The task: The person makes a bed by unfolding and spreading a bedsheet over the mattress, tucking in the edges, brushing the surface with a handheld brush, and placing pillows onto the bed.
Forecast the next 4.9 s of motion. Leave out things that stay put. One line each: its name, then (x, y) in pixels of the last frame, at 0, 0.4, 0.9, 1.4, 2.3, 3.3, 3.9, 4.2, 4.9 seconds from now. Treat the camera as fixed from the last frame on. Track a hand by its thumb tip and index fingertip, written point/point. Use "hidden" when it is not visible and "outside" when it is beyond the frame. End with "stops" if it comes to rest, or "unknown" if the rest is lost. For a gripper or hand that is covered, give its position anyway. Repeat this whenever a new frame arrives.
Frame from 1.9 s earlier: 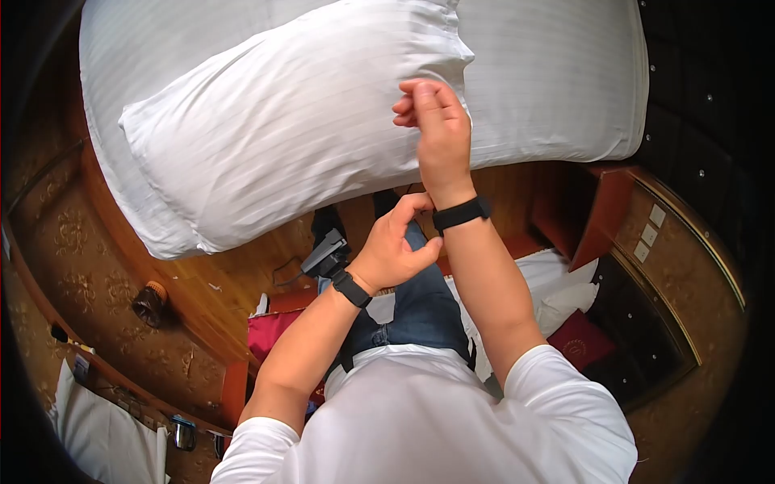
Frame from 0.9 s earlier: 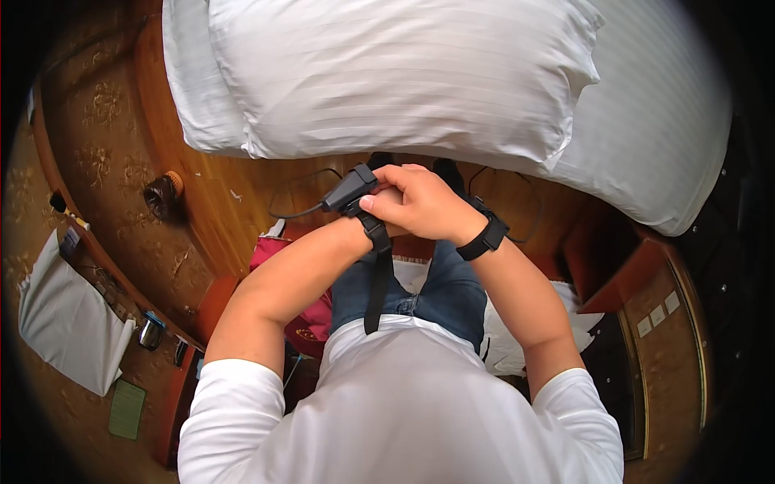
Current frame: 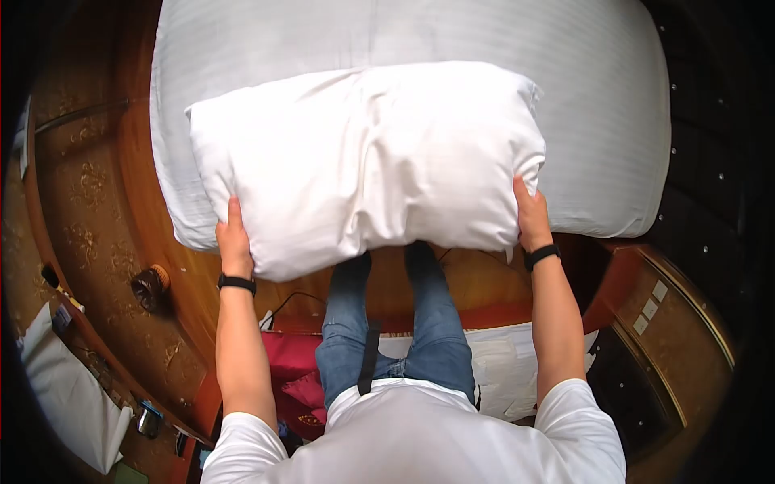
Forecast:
white pillow: (369, 163) (492, 291) (643, 213) (671, 139) (662, 109) (570, 440) outside outside (505, 430)
left hand: (231, 198)/(244, 200) (316, 250)/(317, 246) (695, 158)/(676, 141) (656, 190)/(647, 177) (543, 337)/(532, 337) (477, 418)/(468, 422) outside outside (472, 437)/(470, 443)
right hand: (517, 176)/(506, 178) (613, 346)/(602, 332) (683, 297)/(673, 286) (648, 215)/(642, 214) (661, 162)/(648, 161) (658, 431)/(654, 401) outside/(473, 478) (460, 478)/(464, 472) (452, 481)/(456, 478)

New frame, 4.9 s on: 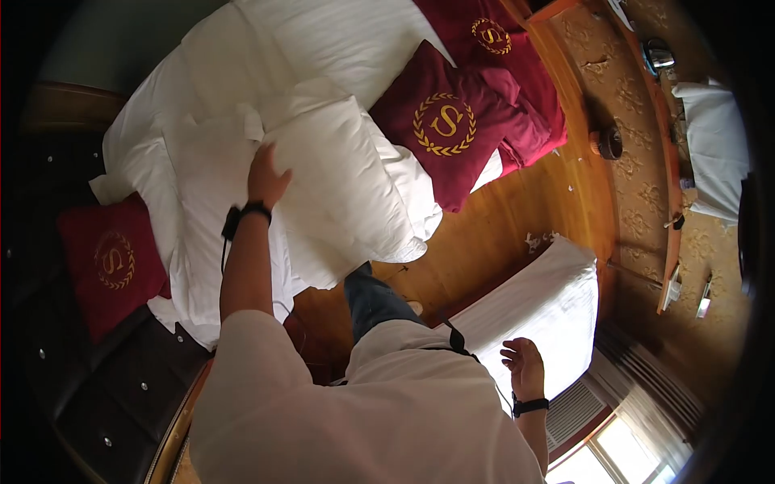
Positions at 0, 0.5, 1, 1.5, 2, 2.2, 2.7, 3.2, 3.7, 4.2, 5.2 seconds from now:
white striped bedsheet: (321, 260) (334, 222) (520, 320) (527, 343) (572, 342) (586, 366) (538, 409) (542, 401) (558, 402) (549, 379) (554, 376)
left hand: (288, 169)/(273, 143) (404, 234)/(394, 226) (548, 392)/(558, 373) (618, 386)/(609, 392) (625, 414)/(623, 408) (637, 392)/(637, 387) (568, 449)/(568, 446) (594, 448)/(591, 450) (605, 448)/(600, 449) (609, 397)/(606, 402) (617, 397)/(614, 402)
right hand: (526, 340)/(518, 342) (503, 362)/(497, 363) (530, 354)/(550, 340) (573, 400)/(576, 390) (578, 421)/(584, 418) (602, 438)/(602, 435) (600, 446)/(598, 441) (546, 451)/(545, 445) (567, 469)/(572, 458) (606, 428)/(608, 421) (603, 426)/(606, 420)

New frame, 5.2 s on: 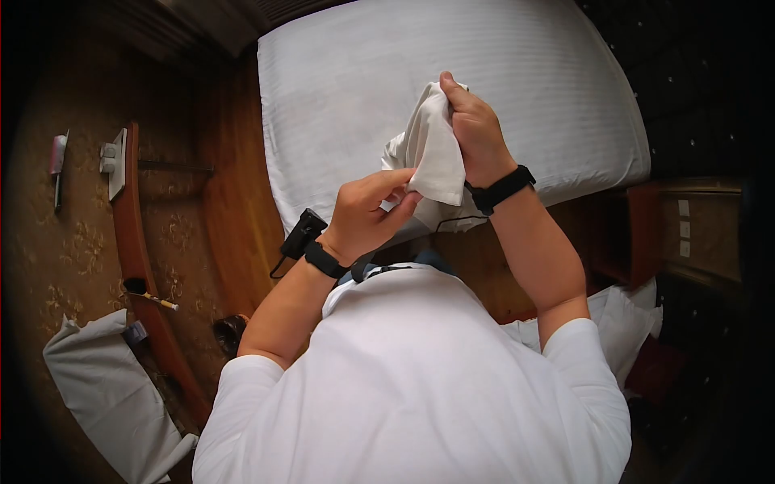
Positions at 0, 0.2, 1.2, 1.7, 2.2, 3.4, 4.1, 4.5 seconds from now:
white striped bedsheet: (430, 151) (414, 153) (197, 235) (166, 157) (136, 114) (174, 6) (170, 38) (155, 24)
left hand: (411, 195)/(415, 172) (397, 187)/(407, 174) (149, 171)/(149, 163) (89, 83)/(87, 73) (105, 42)/(109, 35) unknown
right hand: (449, 75)/(436, 96) (435, 78)/(423, 100) (225, 194)/(249, 191) (251, 124)/(257, 112) (238, 170)/(249, 165) (217, 24)/(227, 14) (160, 136)/(159, 109) (191, 387)/(218, 407)

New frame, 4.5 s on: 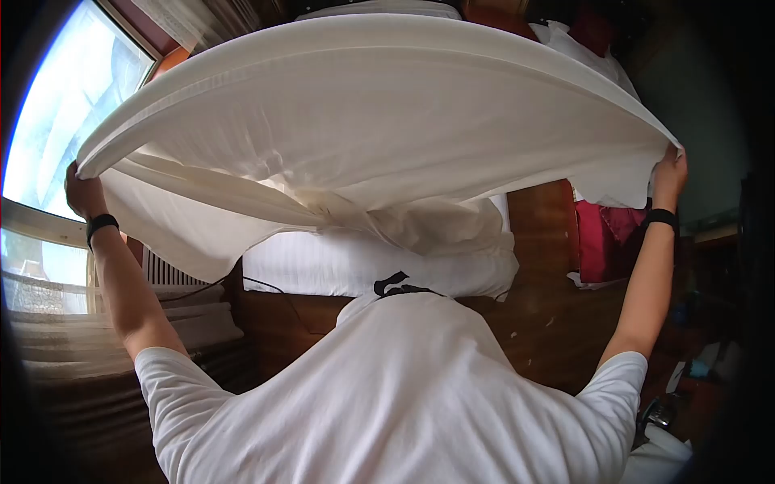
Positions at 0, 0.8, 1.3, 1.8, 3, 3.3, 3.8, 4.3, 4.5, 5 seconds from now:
white striped bedsheet: (369, 139) (385, 266) outside (362, 77) (334, 152) (372, 173) (388, 182) (393, 202) (369, 179) (369, 200)
left hand: (83, 165)/(77, 160) (292, 334)/(291, 333) unknown
right hand: (671, 143)/(670, 137) (552, 328)/(547, 321) unknown

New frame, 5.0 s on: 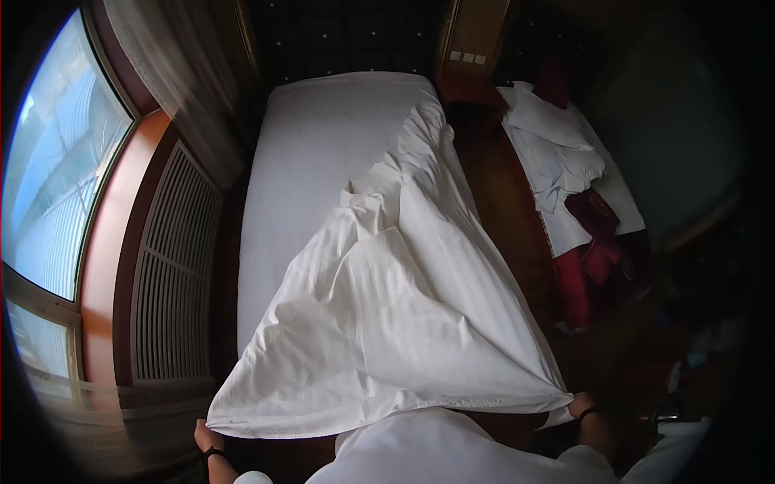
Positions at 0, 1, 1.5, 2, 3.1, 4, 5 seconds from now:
white striped bedsheet: (394, 309) (367, 309) (368, 307) (337, 232) (388, 311) (330, 242) (364, 290)
left hand: (210, 425)/(207, 426) (183, 372)/(183, 373) (179, 318)/(181, 318) (99, 353)/(97, 350) (197, 393)/(197, 391) (92, 216)/(87, 216) (222, 398)/(221, 398)
right hand: (570, 401)/(571, 399) (549, 333)/(546, 331) (572, 253)/(568, 244) (562, 266)/(556, 251) (521, 333)/(522, 329) (507, 45)/(498, 27) (532, 338)/(531, 337)

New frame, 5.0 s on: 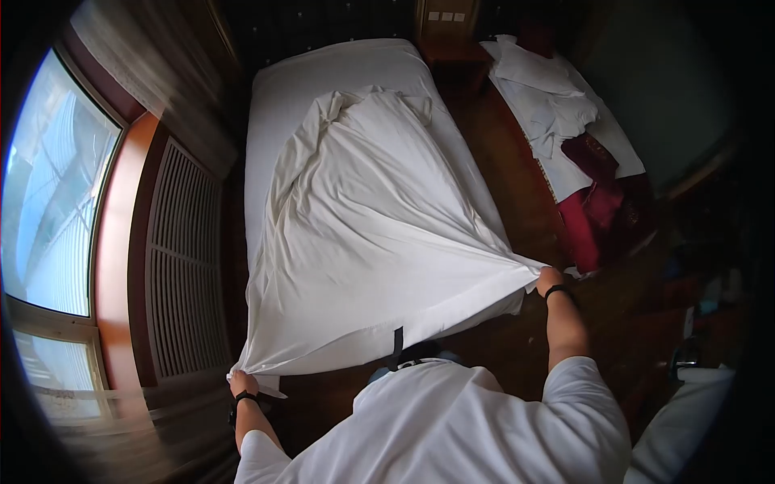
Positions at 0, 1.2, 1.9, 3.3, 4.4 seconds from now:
white striped bedsheet: (369, 242) (413, 251) (373, 269) (362, 226) (362, 226)
left hand: (244, 376)/(243, 377) (240, 378)/(235, 375) (222, 385)/(212, 378) (509, 295)/(504, 292) (491, 123)/(487, 129)
right hand: (543, 277)/(542, 275) (566, 304)/(564, 304) (538, 339)/(539, 321) (599, 327)/(596, 326) (552, 116)/(553, 120)

